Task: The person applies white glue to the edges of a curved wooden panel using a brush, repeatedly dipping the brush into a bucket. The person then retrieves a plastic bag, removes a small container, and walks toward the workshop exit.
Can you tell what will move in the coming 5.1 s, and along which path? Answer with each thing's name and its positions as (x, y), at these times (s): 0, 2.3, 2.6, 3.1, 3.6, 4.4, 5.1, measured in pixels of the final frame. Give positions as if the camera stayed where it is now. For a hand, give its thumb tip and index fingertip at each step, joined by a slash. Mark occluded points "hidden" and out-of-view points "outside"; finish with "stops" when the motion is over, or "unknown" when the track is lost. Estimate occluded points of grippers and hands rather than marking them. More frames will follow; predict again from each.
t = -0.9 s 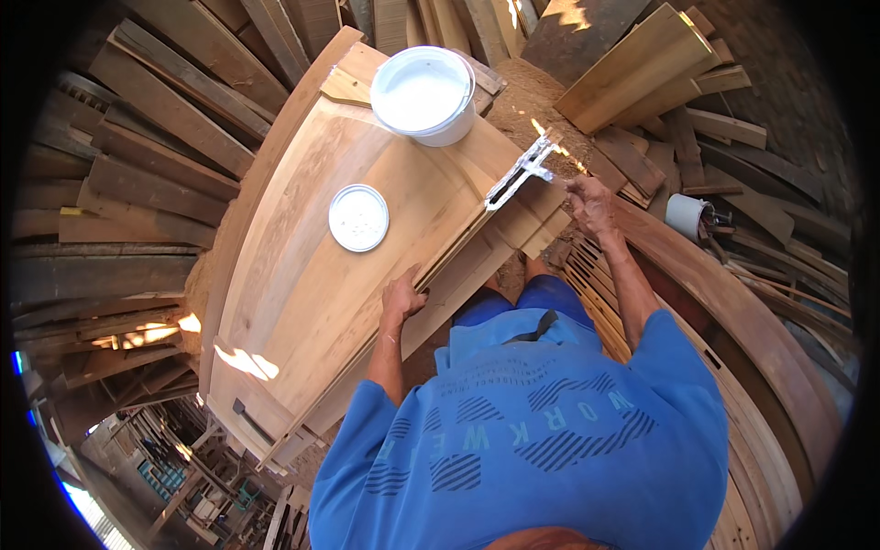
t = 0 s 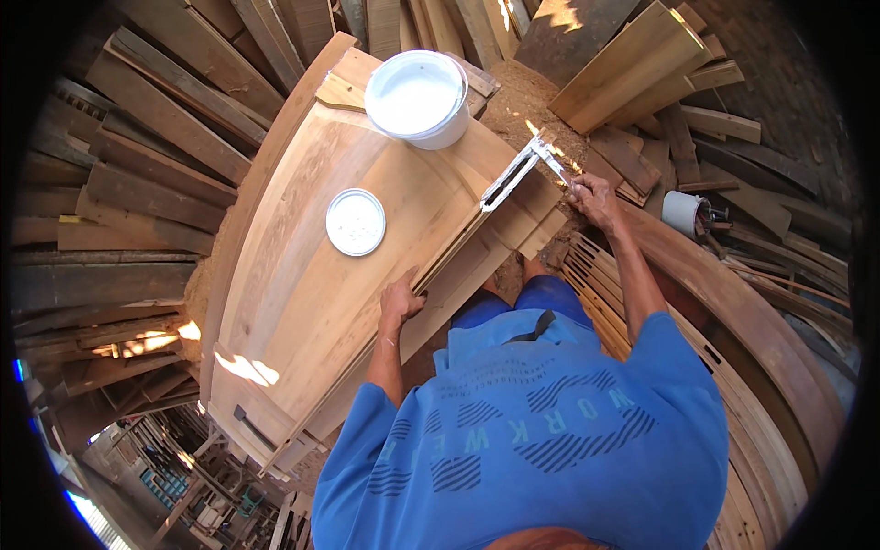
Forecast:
flat wooden glue spreader stick: (561, 173) (567, 178) (572, 164) (542, 107) (413, 84) (484, 134) (567, 244)
right hand: (577, 186)/(573, 188) (588, 192)/(585, 196) (587, 169)/(585, 170) (572, 129)/(564, 124) (420, 87)/(425, 86) (510, 153)/(504, 145) (581, 264)/(579, 254)

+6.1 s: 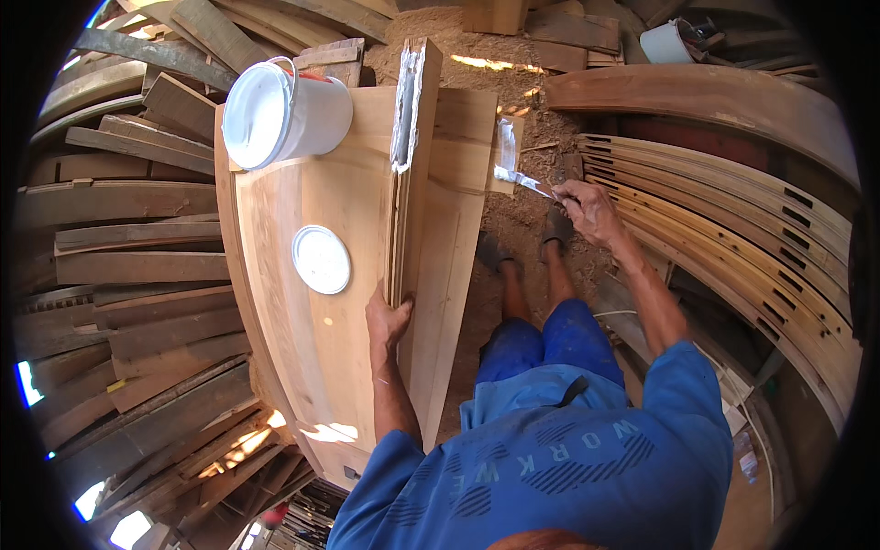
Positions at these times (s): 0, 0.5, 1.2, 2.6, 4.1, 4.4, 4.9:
flat wooden glue spreader stick: (536, 187) (536, 172) (549, 139) (491, 223) (508, 175) (507, 155) (537, 165)
right hand: (570, 199)/(561, 190) (572, 185)/(562, 173) (576, 168)/(568, 157) (492, 240)/(495, 235) (500, 183)/(502, 183) (500, 174)/(501, 174) (558, 197)/(560, 186)

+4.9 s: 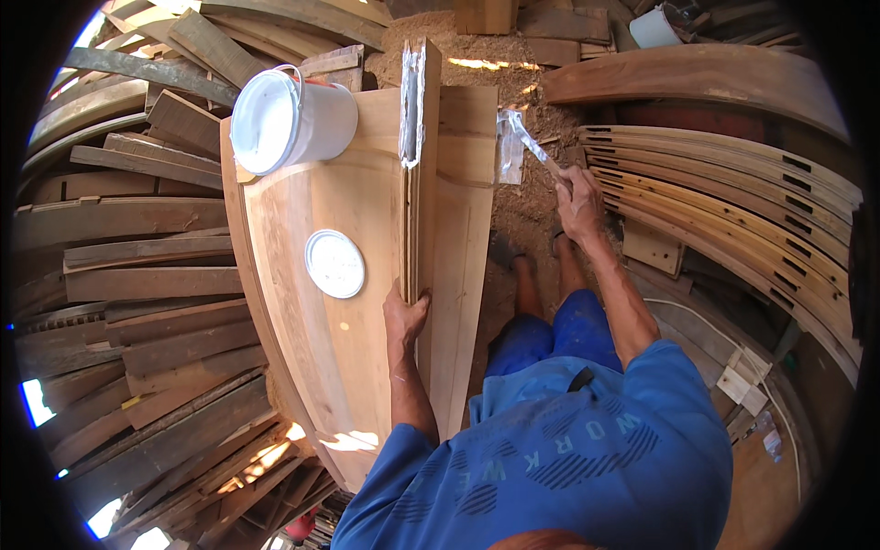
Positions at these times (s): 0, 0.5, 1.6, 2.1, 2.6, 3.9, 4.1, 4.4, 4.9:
flat wooden glue spreader stick: (540, 155) (545, 197) (550, 185) (534, 193) (546, 180) (550, 126) (552, 195) (492, 112) (274, 104)
left hand: (426, 291)/(413, 277) (426, 291)/(413, 277) (426, 291)/(412, 277) (425, 291)/(412, 279) (426, 291)/(413, 278) (425, 291)/(411, 276) (427, 291)/(412, 273) (434, 288)/(414, 266) (449, 282)/(427, 259)
right hand: (564, 185)/(565, 174) (567, 209)/(566, 200) (577, 194)/(573, 185) (562, 199)/(559, 193) (570, 196)/(569, 189) (573, 144)/(576, 138) (578, 208)/(579, 200) (541, 133)/(532, 124) (275, 104)/(281, 97)

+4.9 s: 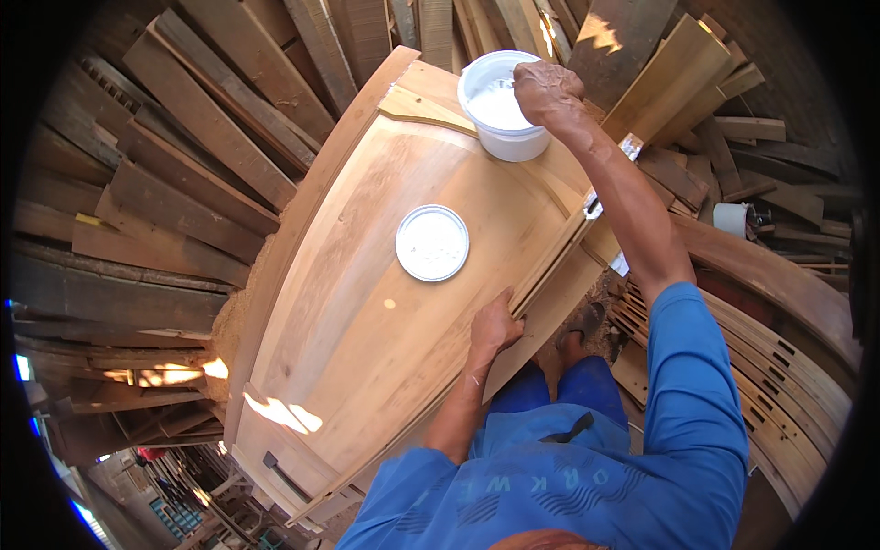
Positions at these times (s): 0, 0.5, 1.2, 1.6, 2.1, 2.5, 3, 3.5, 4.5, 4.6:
flat wooden glue spreader stick: (520, 85) (510, 93) (664, 246) (636, 259) (632, 219) (616, 201) (622, 190) (614, 193) (653, 229) (652, 233)
left hand: (522, 319)/(508, 290) (527, 318)/(515, 290) (508, 317)/(495, 287) (492, 319)/(484, 299) (507, 328)/(470, 281) (498, 325)/(464, 295) (496, 312)/(473, 286) (488, 312)/(471, 287) (488, 306)/(472, 278) (486, 307)/(470, 279)
right hand: (526, 88)/(525, 86) (529, 97)/(528, 92) (673, 267)/(672, 260) (649, 276)/(648, 270) (632, 237)/(631, 232) (616, 217)/(617, 212) (623, 202)/(619, 197) (619, 205)/(612, 201) (669, 234)/(667, 229) (667, 238)/(666, 233)

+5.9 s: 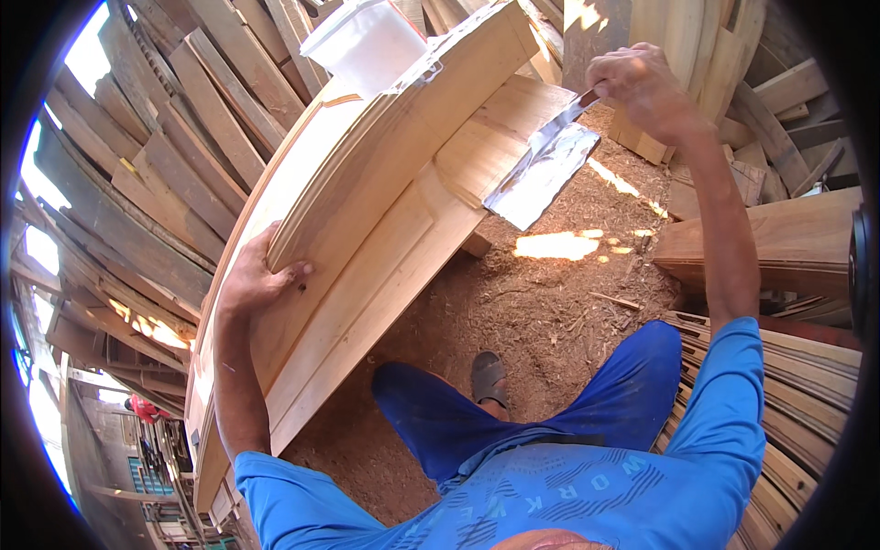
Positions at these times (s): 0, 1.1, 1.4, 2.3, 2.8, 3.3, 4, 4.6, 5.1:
flat wooden glue spreader stick: (573, 110) (583, 158) (610, 199) (563, 157) (555, 203) (541, 188) (549, 188) (549, 170) (466, 242)
left hand: (309, 266)/(299, 225) (309, 266)/(295, 225) (305, 264)/(293, 225) (306, 270)/(299, 234) (292, 272)/(281, 244) (247, 279)/(235, 255) (252, 272)/(233, 244) (249, 275)/(237, 249) (256, 273)/(241, 248)
right hand: (599, 86)/(602, 92) (623, 130)/(619, 143) (651, 187)/(646, 192) (570, 166)/(562, 166) (554, 221)/(547, 211) (533, 227)/(541, 209) (550, 218)/(546, 202) (541, 199)/(548, 186) (469, 279)/(482, 266)

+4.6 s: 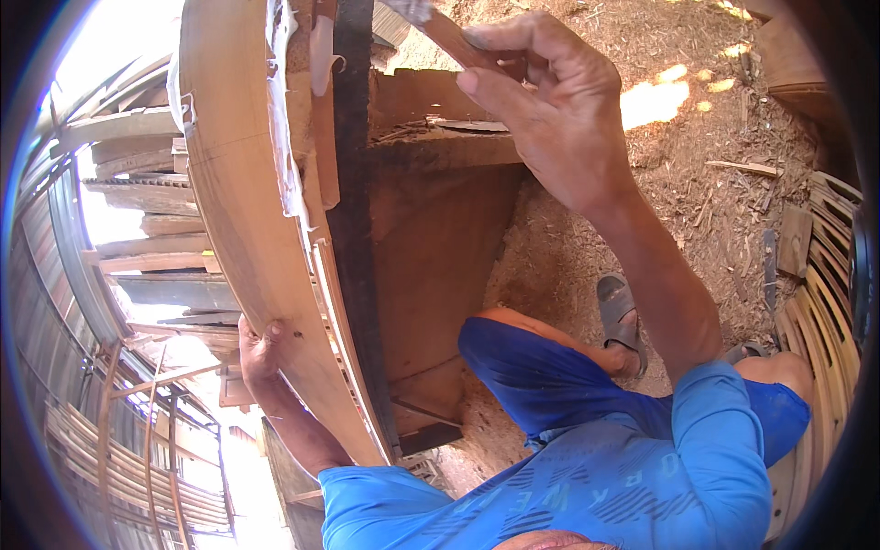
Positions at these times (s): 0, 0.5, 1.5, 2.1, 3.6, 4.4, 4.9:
flat wooden glue spreader stick: (447, 34) (402, 220) (368, 312) (351, 264) hidden (205, 39) (187, 90)
left hand: (275, 330)/(272, 304) (276, 328)/(272, 303) (277, 324)/(274, 300) (276, 319)/(266, 296) (323, 317)/(292, 264) stops
right hand: (472, 84)/(470, 57) (437, 266)/(443, 240) (384, 353)/(378, 314) (380, 267)/(350, 273) (183, 68)/(187, 58) (202, 33)/(193, 27) (182, 91)/(183, 84)

